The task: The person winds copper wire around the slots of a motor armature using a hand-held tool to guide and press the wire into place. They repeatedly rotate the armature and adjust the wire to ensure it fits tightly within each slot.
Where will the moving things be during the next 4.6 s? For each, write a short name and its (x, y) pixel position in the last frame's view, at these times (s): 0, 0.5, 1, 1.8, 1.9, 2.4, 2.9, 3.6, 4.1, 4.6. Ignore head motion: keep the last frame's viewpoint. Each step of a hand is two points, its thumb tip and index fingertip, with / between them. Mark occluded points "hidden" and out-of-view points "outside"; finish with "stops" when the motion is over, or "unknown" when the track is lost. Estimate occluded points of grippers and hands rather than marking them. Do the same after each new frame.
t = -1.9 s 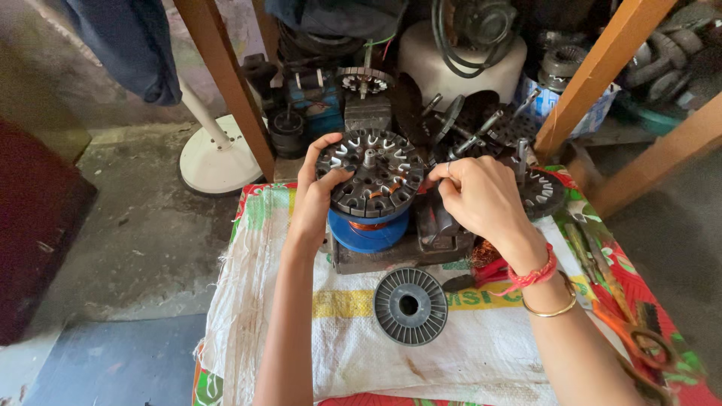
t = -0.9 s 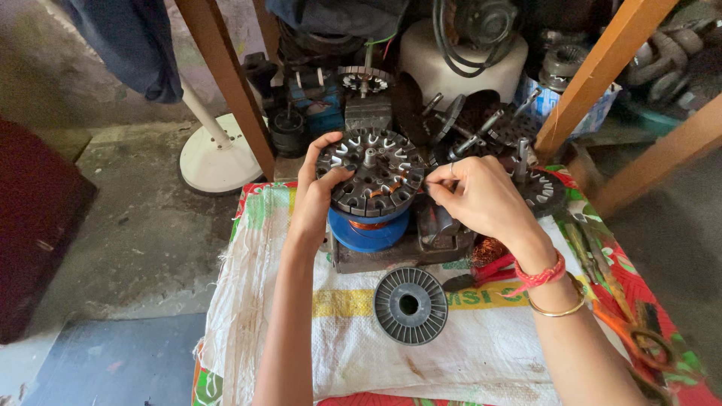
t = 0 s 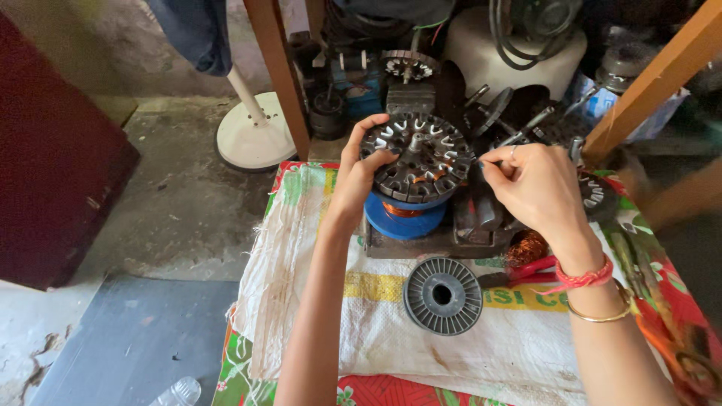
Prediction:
thin copper wire strand: (476, 160) (480, 157) (490, 143) (470, 160) (462, 163) (456, 168) (454, 180) (454, 187) (475, 153) (482, 148)
left hand: (391, 157)/(387, 119) (395, 155)/(391, 118) (396, 155)/(392, 118) (396, 155)/(393, 118) (396, 155)/(392, 118) (390, 156)/(388, 119) (386, 157)/(383, 120) (378, 158)/(377, 122) stops
right hand: (488, 167)/(486, 156) (493, 159)/(491, 150) (510, 140)/(507, 132) (481, 165)/(457, 131) (477, 166)/(451, 149) (470, 171)/(462, 163) (466, 187)/(463, 179) (466, 196)/(461, 182) (488, 151)/(487, 147) (502, 143)/(498, 139)

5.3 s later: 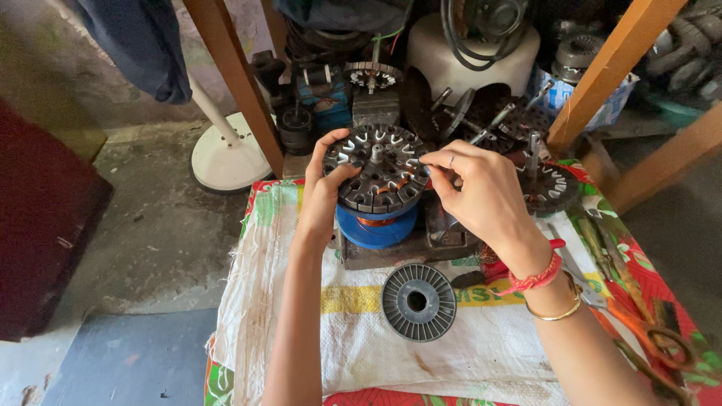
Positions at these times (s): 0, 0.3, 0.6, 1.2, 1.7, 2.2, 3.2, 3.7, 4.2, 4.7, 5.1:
thin copper wire strand: (421, 165) (419, 176) (417, 181) (424, 187) (427, 199) (426, 195) (446, 160) (453, 154) (429, 165) (421, 171) (426, 181)
right hand: (432, 170)/(423, 159) (431, 179)/(425, 172) (427, 186)/(424, 178) (436, 193)/(438, 187) (436, 201)/(436, 195) (434, 199)/(430, 191) (462, 159)/(461, 155) (469, 152)/(465, 148) (438, 168)/(427, 143) (429, 173)/(426, 166) (437, 183)/(435, 178)

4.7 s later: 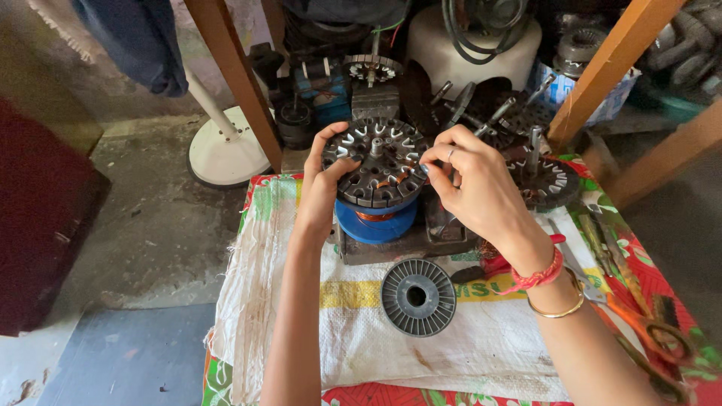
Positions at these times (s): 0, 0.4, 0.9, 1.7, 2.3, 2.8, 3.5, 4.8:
thin copper wire strand: (421, 166) (426, 176) (435, 185) (439, 201) (452, 153) (435, 158) (437, 152) (432, 166)
right hand: (429, 168)/(426, 160) (437, 178)/(435, 173) (445, 193)/(445, 185) (451, 204)/(447, 196) (467, 155)/(463, 148) (445, 169)/(439, 151) (452, 149)/(448, 143) (442, 164)/(434, 169)

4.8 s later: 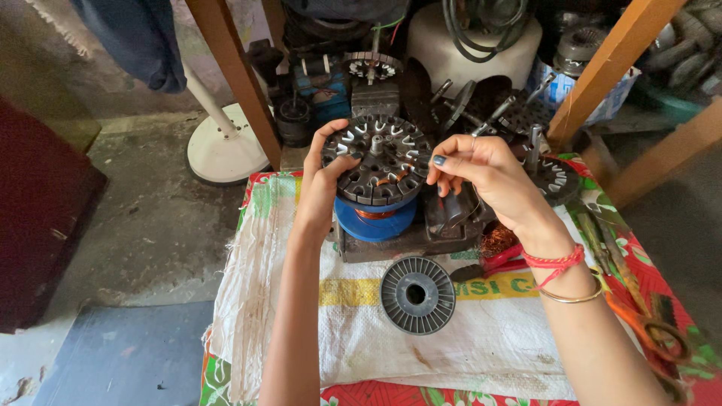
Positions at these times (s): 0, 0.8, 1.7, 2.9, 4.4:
thin copper wire strand: (431, 165) (426, 185) (433, 167) (453, 154) (430, 155)
right hand: (441, 162)/(433, 168) (434, 190)/(431, 187) (441, 172)/(438, 167) (475, 158)/(467, 150) (444, 159)/(439, 151)

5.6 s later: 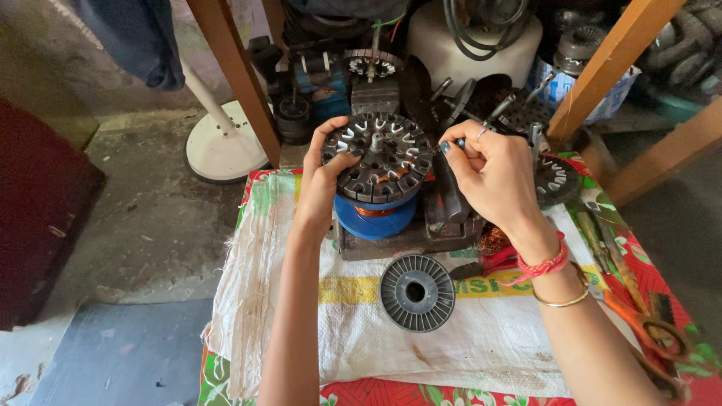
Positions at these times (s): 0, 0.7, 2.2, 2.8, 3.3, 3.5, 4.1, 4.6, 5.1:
thin copper wire strand: (437, 147) (435, 192) (469, 159) (435, 155) (435, 152) (430, 158) (424, 171) (438, 193) (450, 207)
right hand: (449, 147)/(447, 145) (448, 194)/(446, 193) (490, 154)/(488, 148) (444, 162)/(436, 134) (446, 155)/(444, 149) (444, 159)/(444, 152) (439, 174)/(443, 171) (456, 199)/(453, 194) (467, 198)/(458, 189)

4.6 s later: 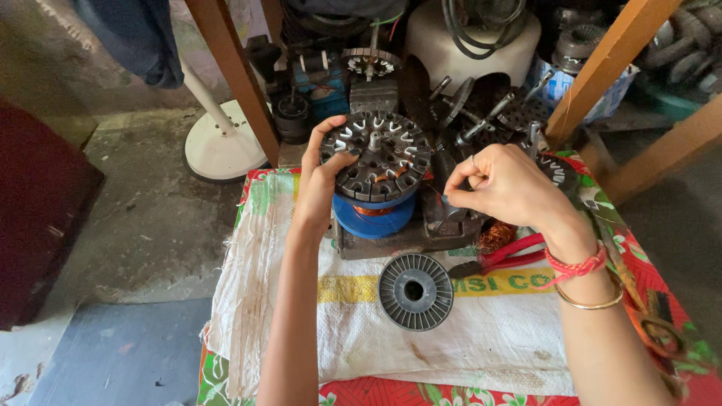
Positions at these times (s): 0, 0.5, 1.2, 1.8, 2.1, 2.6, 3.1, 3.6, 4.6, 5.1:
thin copper wire strand: (437, 192) (449, 206) (425, 179) (426, 182) (423, 182) (433, 160) (440, 147) (440, 147) (438, 187) (464, 207)
right hand: (455, 198)/(452, 193) (466, 197)/(457, 188) (434, 186)/(430, 171) (431, 183)/(429, 180) (426, 184)/(431, 175) (442, 165)/(437, 160) (453, 148)/(452, 145) (455, 151)/(455, 142) (460, 194)/(457, 186) (482, 199)/(478, 193)

